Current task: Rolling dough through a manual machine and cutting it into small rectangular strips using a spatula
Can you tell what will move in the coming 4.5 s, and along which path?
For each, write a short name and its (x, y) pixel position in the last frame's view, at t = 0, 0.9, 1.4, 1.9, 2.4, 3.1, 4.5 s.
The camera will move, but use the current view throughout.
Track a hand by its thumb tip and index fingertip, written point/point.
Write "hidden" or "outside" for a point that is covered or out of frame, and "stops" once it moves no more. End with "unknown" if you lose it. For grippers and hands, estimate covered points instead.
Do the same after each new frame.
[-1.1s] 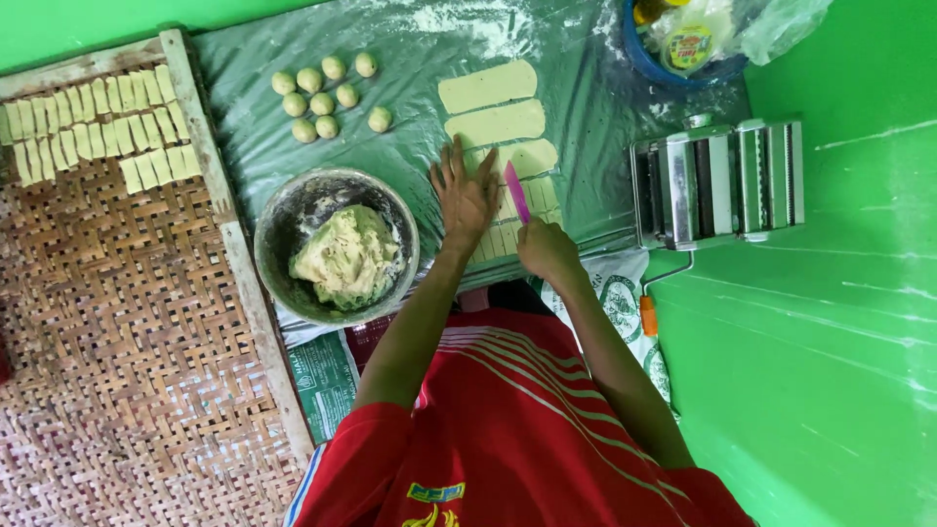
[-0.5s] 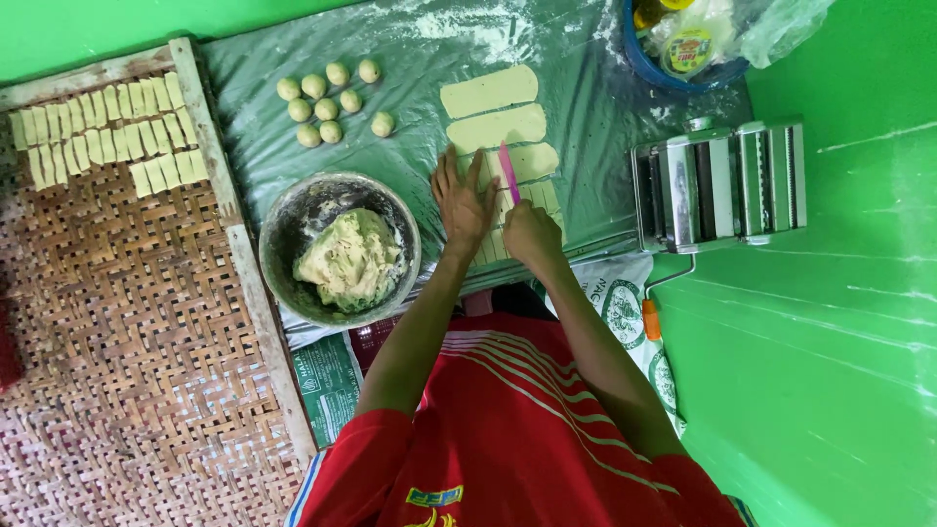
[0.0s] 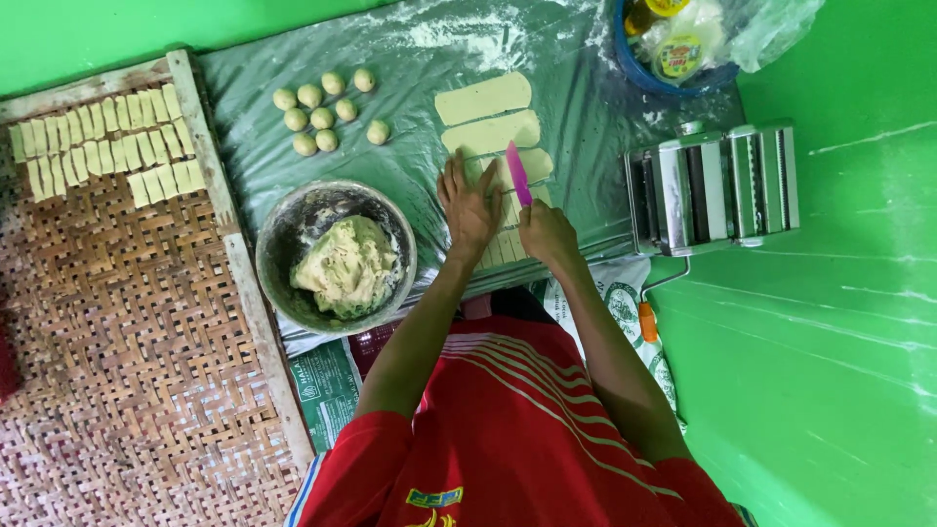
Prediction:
pink plastic spatula knife: (518, 174) (523, 206) (513, 175) (526, 207) (534, 182) (525, 176) (535, 180)
right hand: (523, 208)/(525, 225) (527, 236)/(532, 254) (518, 209)/(522, 224) (527, 242)/(533, 258) (536, 216)/(537, 231) (530, 207)/(531, 224) (540, 209)/(541, 225)

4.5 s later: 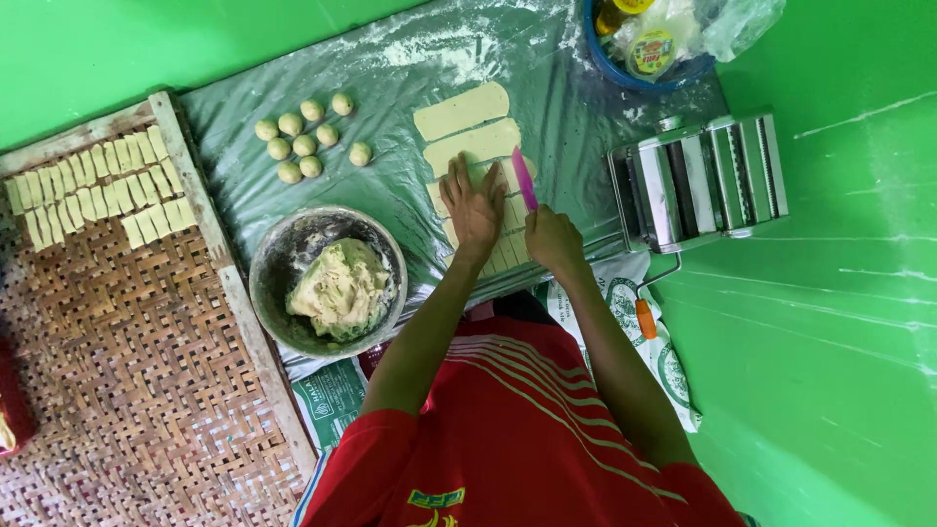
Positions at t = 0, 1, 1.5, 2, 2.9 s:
pink plastic spatula knife: (524, 180) (534, 204) (526, 190) (536, 209) (531, 187)
left hand: (504, 186)/(496, 165) (518, 189)/(509, 164) (516, 188)/(507, 163) (516, 188)/(507, 162) (527, 190)/(520, 165)
right hand: (531, 209)/(534, 224) (538, 238)/(547, 253) (530, 226)/(535, 238) (545, 240)/(549, 254) (537, 218)/(540, 226)

